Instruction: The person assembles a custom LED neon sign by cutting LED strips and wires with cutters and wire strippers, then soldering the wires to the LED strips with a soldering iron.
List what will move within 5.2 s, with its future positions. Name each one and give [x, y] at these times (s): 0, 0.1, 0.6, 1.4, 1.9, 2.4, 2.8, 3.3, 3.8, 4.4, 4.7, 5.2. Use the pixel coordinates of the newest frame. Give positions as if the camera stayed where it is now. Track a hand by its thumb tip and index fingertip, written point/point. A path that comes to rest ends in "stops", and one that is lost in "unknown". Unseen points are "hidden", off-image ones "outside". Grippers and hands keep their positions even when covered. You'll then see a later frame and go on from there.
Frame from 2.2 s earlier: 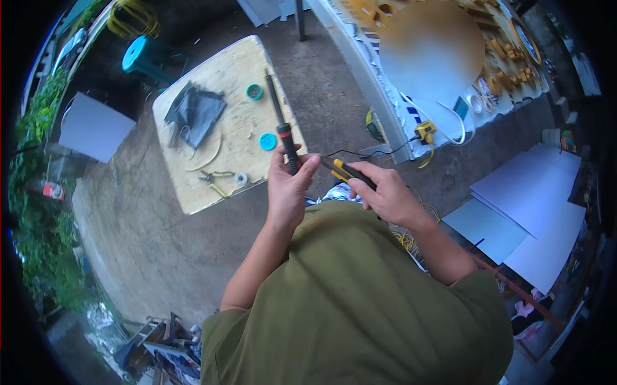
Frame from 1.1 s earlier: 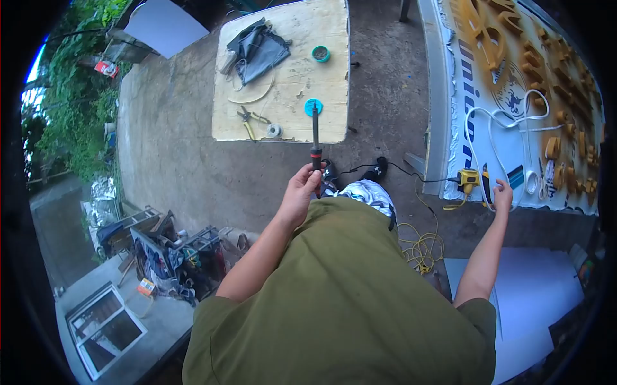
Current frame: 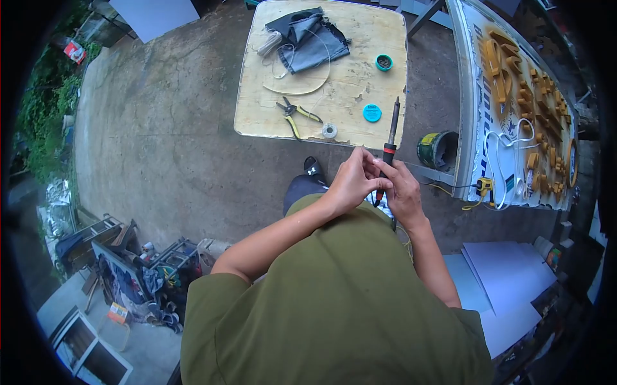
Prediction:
black and red soldering iron: [389, 149] [386, 148] [448, 124] [459, 118] [458, 127] [458, 130] [457, 130] [458, 133] [459, 129] [460, 124] [449, 109] [437, 113]
short thin white wire: hidden hidden [313, 123] [336, 79] [379, 58] [382, 63] [378, 64] [379, 64] [379, 64] [372, 63] [321, 80] [264, 121]
left hand: [388, 180]/[372, 165] [386, 179]/[371, 164] [314, 120]/[309, 119] [339, 84]/[336, 83] [377, 59]/[373, 58] [379, 63]/[376, 61] [377, 63]/[368, 65] [379, 63]/[371, 62] [380, 63]/[373, 63] [374, 64]/[370, 67] [322, 81]/[322, 86] [264, 120]/[266, 122]
right hand: [385, 179]/[379, 159] [381, 176]/[378, 159] [427, 141]/[436, 134] [439, 132]/[447, 123] [438, 137]/[448, 128] [439, 139]/[448, 130] stops

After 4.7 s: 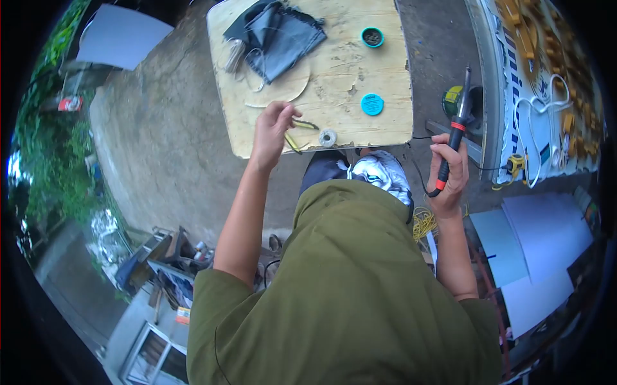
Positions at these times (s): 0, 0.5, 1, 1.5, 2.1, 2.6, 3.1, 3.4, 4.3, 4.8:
black and red soldering iron: [458, 127] [439, 138] [386, 144] [343, 147] [275, 97] [274, 93] [362, 98] [411, 113] [444, 97] [447, 96]
white LED strip: [307, 85] [307, 85] [307, 85] [307, 75] [290, 92] [295, 95] [326, 112] [360, 118] [385, 108] [387, 108]
short thin white wire: [290, 104] [253, 153] [235, 111] [237, 102] [236, 118] [230, 125] [280, 82] [342, 44] [367, 38] [369, 33]
left hand: [291, 107]/[294, 108] [252, 153]/[256, 153] [249, 104]/[236, 113] [250, 97]/[239, 102] [254, 126]/[239, 125] [233, 134]/[237, 125] [282, 87]/[279, 82] [345, 44]/[339, 42] [366, 38]/[360, 35] [367, 32]/[361, 32]
right hand: [434, 151]/[437, 144] [420, 167]/[420, 163] [369, 173]/[361, 168] [326, 172]/[317, 169] [262, 132]/[263, 121] [265, 133]/[264, 121] [329, 129]/[341, 124] [374, 133]/[388, 132] [411, 115]/[427, 111] [415, 114]/[431, 110]

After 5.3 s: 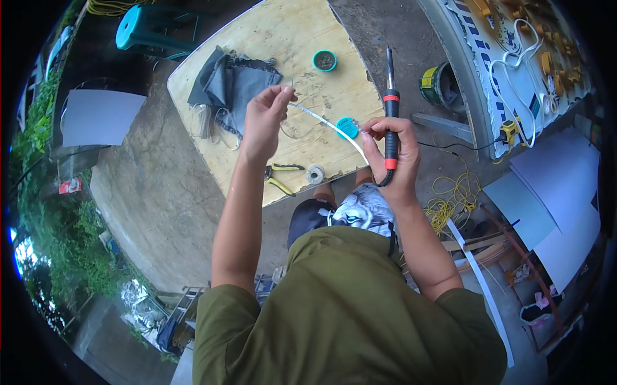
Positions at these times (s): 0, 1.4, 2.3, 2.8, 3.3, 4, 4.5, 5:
black and red soldering iron: [391, 100] [308, 157] [304, 160] [305, 163] [302, 164] [301, 163] [299, 159] [298, 157]
white LED strip: [347, 138] [288, 177] [291, 177] [292, 180] [291, 178] [291, 175] [289, 171] [287, 168]
short thin white wire: [291, 86] [268, 171] [277, 175] [277, 179] [272, 182] stops
left hand: [290, 90]/[294, 93] [270, 180]/[275, 182] [276, 179]/[282, 185] [277, 185]/[281, 187] [271, 188]/[275, 187] unknown
right hand: [366, 137]/[375, 126] [302, 197]/[301, 186] [304, 199]/[301, 187] [305, 201]/[302, 189] [302, 200]/[301, 189] [301, 200]/[300, 186] [300, 198]/[299, 183] [298, 195]/[297, 180]

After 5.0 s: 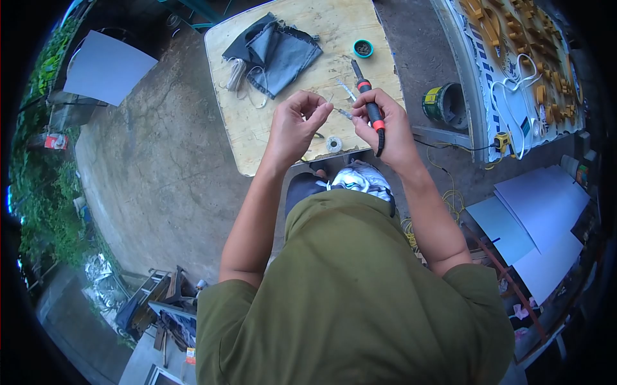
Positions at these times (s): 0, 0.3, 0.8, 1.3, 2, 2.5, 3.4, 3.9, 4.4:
black and red soldering iron: [364, 87] [364, 87] [363, 87] [361, 86] [360, 86] [361, 85] [430, 78] [440, 76] [436, 75]
white LED strip: [352, 95] [352, 96] [351, 95] [350, 95] [348, 95] [349, 94] [402, 102] [417, 93] [415, 92]
short thin white wire: [332, 102] [332, 101] [329, 103] [327, 104] [328, 108] [329, 106] [360, 51] stops
left hand: [330, 104]/[325, 111] [330, 104]/[325, 108] [327, 105]/[323, 112] [326, 107]/[323, 115] [327, 110]/[324, 119] [328, 107]/[323, 117] [360, 54]/[354, 54] stops
right hand: [355, 121]/[357, 107] [355, 121]/[357, 107] [354, 119]/[356, 107] [353, 121]/[355, 108] [353, 121]/[354, 108] [354, 120]/[355, 107] [412, 101]/[419, 92] [424, 97]/[431, 89] [421, 96]/[428, 87]

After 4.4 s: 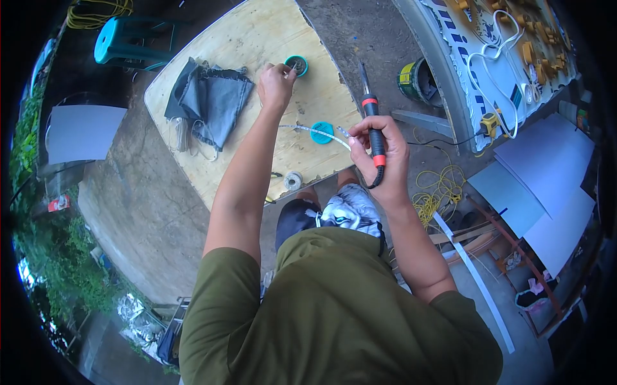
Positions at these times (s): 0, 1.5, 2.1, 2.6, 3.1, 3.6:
black and red soldering iron: [370, 105] [327, 109] [279, 146] [280, 156] [283, 162] [280, 167]
white LED strip: [341, 141] [305, 151] [270, 183] [270, 189] stops
short thin white wire: [294, 67] [269, 132] [249, 169] [251, 171] [255, 176] [258, 180]
left hand: [294, 72]/[288, 70] [266, 134]/[270, 142] [249, 175]/[251, 178] [251, 178]/[251, 180] [256, 184]/[255, 185] [257, 187]/[254, 186]
right hand: [352, 142]/[359, 130] [316, 150]/[318, 135] [279, 187]/[278, 171] [280, 194]/[278, 180] [286, 198]/[284, 182] [286, 200]/[283, 185]

